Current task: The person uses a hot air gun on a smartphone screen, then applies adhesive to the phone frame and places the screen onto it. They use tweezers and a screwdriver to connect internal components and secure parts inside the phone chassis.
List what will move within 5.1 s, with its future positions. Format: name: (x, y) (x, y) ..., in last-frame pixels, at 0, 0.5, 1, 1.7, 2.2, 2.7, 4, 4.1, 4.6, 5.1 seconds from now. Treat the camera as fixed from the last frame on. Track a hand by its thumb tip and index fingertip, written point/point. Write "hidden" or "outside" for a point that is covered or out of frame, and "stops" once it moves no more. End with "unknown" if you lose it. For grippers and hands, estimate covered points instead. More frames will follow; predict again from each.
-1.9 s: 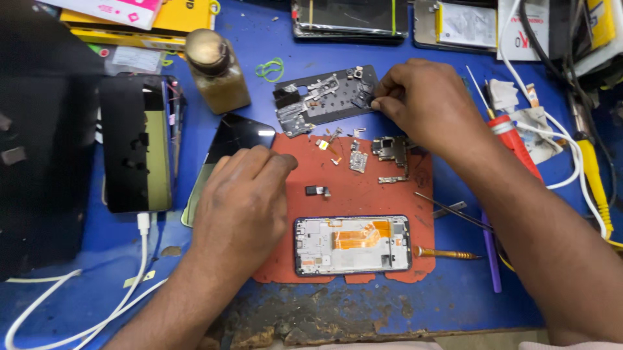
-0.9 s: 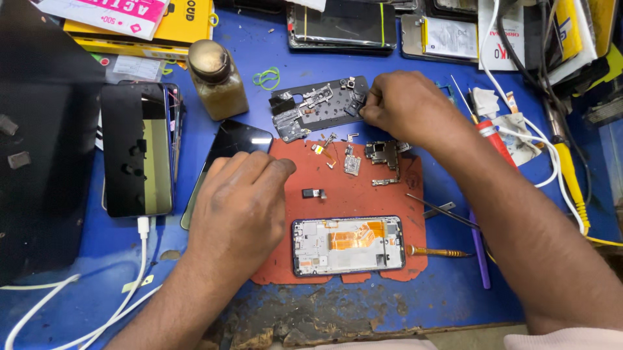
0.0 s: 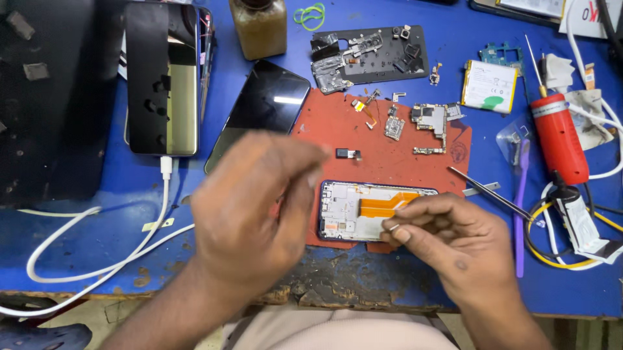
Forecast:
tiny metal phone component: (392, 228) (373, 233) (365, 239) (370, 256) (354, 231) (354, 228) (346, 232) (340, 228) (321, 220) hidden
left hand: (308, 164)/(314, 152) (359, 250)/(365, 238) (356, 245)/(353, 234) (353, 261)/(353, 252) (294, 230)/(291, 224) (307, 239)/(306, 223) (298, 223)/(301, 215) (291, 228)/(297, 213) (296, 246)/(309, 212) (300, 250)/(313, 217)
right hand: (403, 231)/(402, 215) (387, 238)/(386, 223) (379, 243)/(375, 228) (381, 261)/(381, 250) (362, 236)/(362, 226) (365, 232)/(359, 221) (353, 236)/(357, 225) (348, 232)/(351, 222) (330, 222)/(335, 214) (331, 226)/(333, 213)

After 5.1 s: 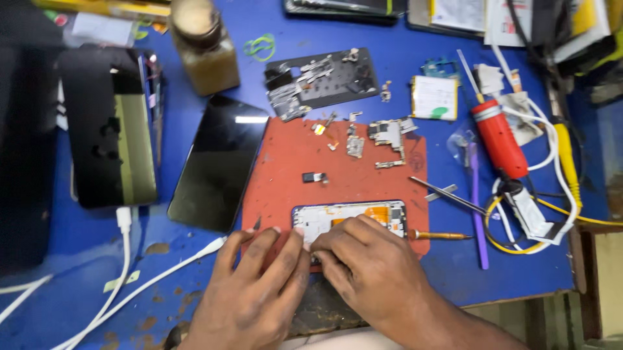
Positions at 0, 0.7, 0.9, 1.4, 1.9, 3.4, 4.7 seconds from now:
metal tweezers: (450, 197) (468, 204) (458, 203) (415, 245) (393, 237) (339, 283) (389, 274)
left hand: (293, 287)/(301, 250) (303, 272)/(314, 248) (301, 269)/(310, 254) (287, 267)/(295, 248) (281, 263)/(287, 243) (302, 279)/(307, 243) (298, 280)/(306, 251)
right hand: (321, 257)/(321, 245) (504, 217)/(510, 203) (477, 218)/(484, 207) (383, 259)/(395, 242) (354, 253)/(361, 236) (338, 292)/(346, 292) (352, 266)/(370, 262)

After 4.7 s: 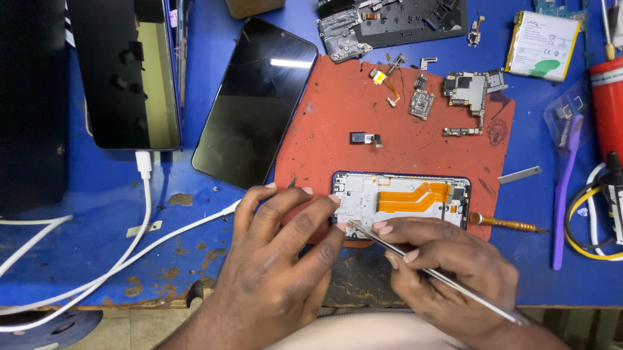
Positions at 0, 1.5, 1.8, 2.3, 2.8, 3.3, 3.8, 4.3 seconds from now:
metal tweezers: (435, 274) (441, 287) (604, 220) (543, 203) stops
gold precision screwdriver: (507, 224) (507, 224) (507, 224) (514, 232) outside outside (565, 124) (554, 140)
left hand: (324, 263)/(338, 234) (320, 262)/(336, 227) (319, 257)/(336, 230) (323, 261)/(344, 239) (456, 172)/(489, 154) (396, 123)/(402, 116) (437, 161)/(435, 126) (456, 178)/(462, 139)
right hand: (390, 257)/(415, 259) (413, 257)/(427, 264) (552, 210)/(575, 197) (525, 253)/(535, 222) outside outside (555, 136)/outside (545, 156)/outside

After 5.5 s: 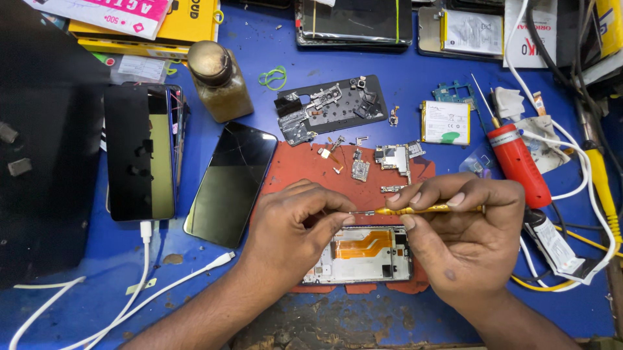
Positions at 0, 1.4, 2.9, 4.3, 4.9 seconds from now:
gold precision screwdriver: (423, 209) (321, 273) (300, 286) (342, 290) (323, 305)
left hand: (347, 220)/(344, 213) (290, 322)/(290, 306) (295, 329)/(292, 308) (283, 304)/(272, 298) (281, 306)/(270, 297)
right hand: (408, 221)/(456, 205) (322, 283)/(323, 265) (302, 297)/(304, 283) (343, 297)/(373, 274) (326, 311)/(351, 297)

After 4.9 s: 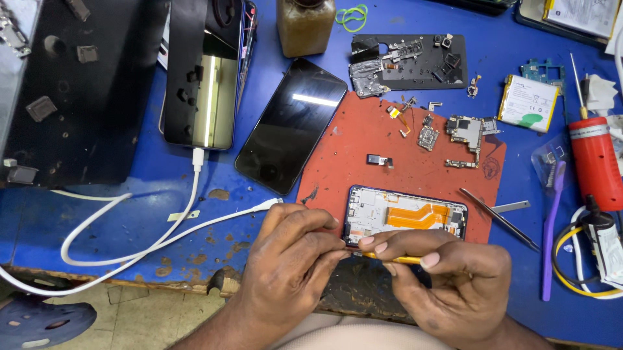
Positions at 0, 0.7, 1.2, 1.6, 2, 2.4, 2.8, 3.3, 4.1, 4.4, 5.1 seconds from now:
gold precision screwdriver: (404, 259) (412, 240) (391, 238) (370, 233) (372, 231) (361, 234) (364, 232) (412, 242) hidden hidden (577, 198)
left hand: (342, 254)/(337, 243) (339, 254)/(340, 234) (334, 251)/(338, 234) (329, 252)/(335, 236) (328, 251)/(331, 234) (327, 251)/(331, 234) (326, 252)/(331, 236) (333, 253)/(335, 198) (335, 251)/(327, 177) (334, 252)/(327, 179) (344, 263)/(365, 229)
right hand: (392, 267)/(436, 255) (399, 248)/(424, 234) (380, 245)/(399, 239) (372, 260)/(381, 244) (369, 251)/(376, 236) (365, 255)/(370, 235) (369, 252)/(373, 231) (377, 250)/(396, 229) (352, 272)/(343, 256) (348, 275)/(343, 257) (560, 215)/(584, 181)

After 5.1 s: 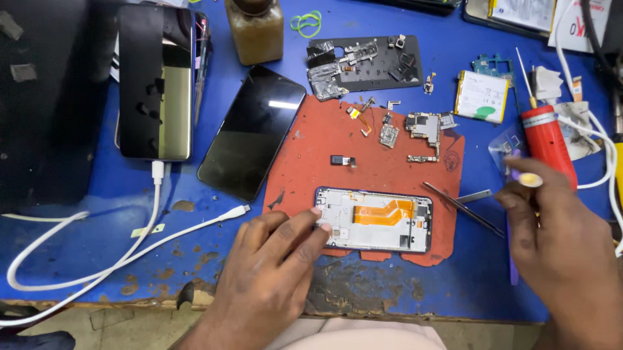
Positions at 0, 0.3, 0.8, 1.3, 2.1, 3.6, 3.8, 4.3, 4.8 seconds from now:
gold precision screwdriver: (527, 182) (491, 191) (499, 194) (506, 191) stops
small black earpiece speaker module: (343, 160) (343, 160) (343, 160) (343, 160) (343, 160) (363, 246) (345, 251) (333, 251) (315, 247)
left hand: (306, 262)/(323, 227) (310, 271)/(328, 232) (270, 252)/(290, 226) (325, 260)/(344, 226) (326, 198)/(344, 173) (374, 262)/(376, 246) (354, 274)/(353, 251) (340, 277)/(341, 245) (315, 261)/(323, 236)
right hand: (510, 199)/(528, 165) (489, 200)/(492, 176) (491, 193)/(504, 180) (429, 238)/(437, 228) (416, 249)/(419, 226) (385, 266)/(388, 235) (373, 265)/(372, 243) (357, 265)/(365, 254) (364, 272)/(377, 216)

